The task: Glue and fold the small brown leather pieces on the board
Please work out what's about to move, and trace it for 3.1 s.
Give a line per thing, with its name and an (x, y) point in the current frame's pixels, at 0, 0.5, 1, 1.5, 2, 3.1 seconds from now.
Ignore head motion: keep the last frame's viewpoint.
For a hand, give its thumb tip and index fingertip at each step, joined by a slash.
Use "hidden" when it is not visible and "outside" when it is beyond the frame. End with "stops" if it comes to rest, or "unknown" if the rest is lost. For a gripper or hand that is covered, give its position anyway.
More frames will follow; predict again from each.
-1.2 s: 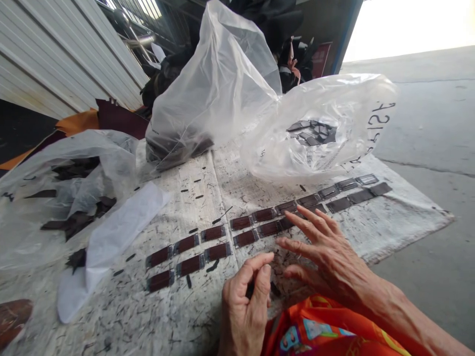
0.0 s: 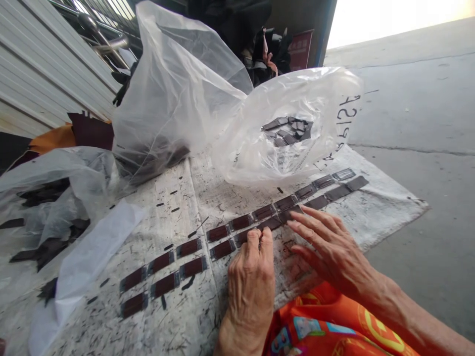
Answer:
left hand: (255, 250)/(267, 229) (253, 250)/(268, 228) (259, 243)/(271, 228) (265, 255)/(278, 238) stops
right hand: (296, 244)/(289, 226) (294, 249)/(287, 226) (320, 243)/(316, 212) (319, 239)/(320, 196) (310, 242)/(310, 199) (322, 243)/(318, 198)

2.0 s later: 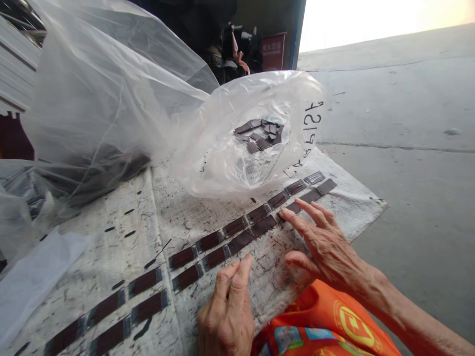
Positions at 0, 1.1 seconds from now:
right hand: (284, 259)/(281, 212) (295, 260)/(289, 209)

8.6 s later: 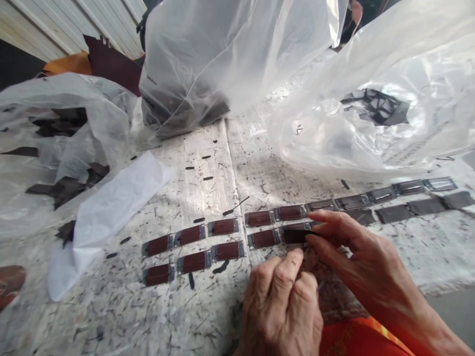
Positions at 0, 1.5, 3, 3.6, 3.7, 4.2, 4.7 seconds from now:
small dark brown leather piece: hidden hidden hidden hidden hidden (306, 276) (291, 285)
left hand: (296, 284)/(309, 278) (288, 275)/(298, 269) (288, 271)/(299, 265) (288, 270)/(300, 265) (288, 271)/(300, 265) (289, 283)/(300, 276) (282, 287)/(290, 292)
right hand: (313, 236)/(309, 219) (342, 252)/(328, 232) (336, 251)/(319, 223) (331, 254)/(309, 231) (329, 254)/(306, 231) (323, 251)/(298, 231) (311, 281)/(297, 262)

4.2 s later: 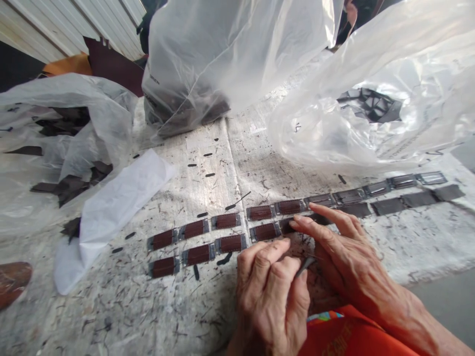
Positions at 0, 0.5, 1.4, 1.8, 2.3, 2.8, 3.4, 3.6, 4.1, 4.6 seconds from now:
small dark brown leather piece: (306, 264) (292, 273) (275, 245) (266, 238) (263, 236) (263, 234) stops
left hand: (290, 271)/(301, 264) (283, 275)/(291, 279) (252, 271)/(258, 262) (252, 269)/(263, 251) (254, 270)/(258, 244) (257, 267)/(257, 243) (257, 263)/(256, 241) stops
right hand: (322, 242)/(297, 223) (310, 269)/(297, 250) (289, 250)/(285, 244) (277, 240)/(273, 228) (273, 235)/(271, 227) (273, 234)/(272, 225) (295, 235)/(288, 223) (309, 268)/(289, 264) (300, 272)/(279, 254) (296, 267)/(278, 251)

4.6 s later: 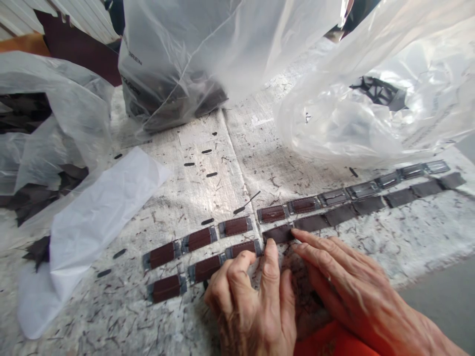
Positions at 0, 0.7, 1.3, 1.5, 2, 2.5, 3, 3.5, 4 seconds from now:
right hand: (319, 270)/(297, 255) (312, 275)/(291, 254) (317, 274)/(302, 263) (326, 274)/(310, 259) (315, 254)/(296, 234) (312, 256)/(320, 265) (328, 271)/(321, 239) (304, 259)/(309, 226) (315, 257)/(321, 222)

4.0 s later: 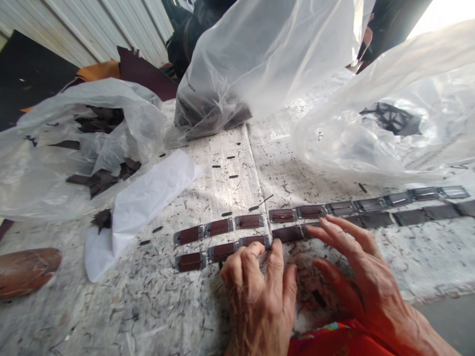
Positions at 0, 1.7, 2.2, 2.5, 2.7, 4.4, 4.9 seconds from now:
white translucent sheet: (140, 206) (140, 206) (140, 206) (140, 206) (140, 206) (145, 210) (142, 225)

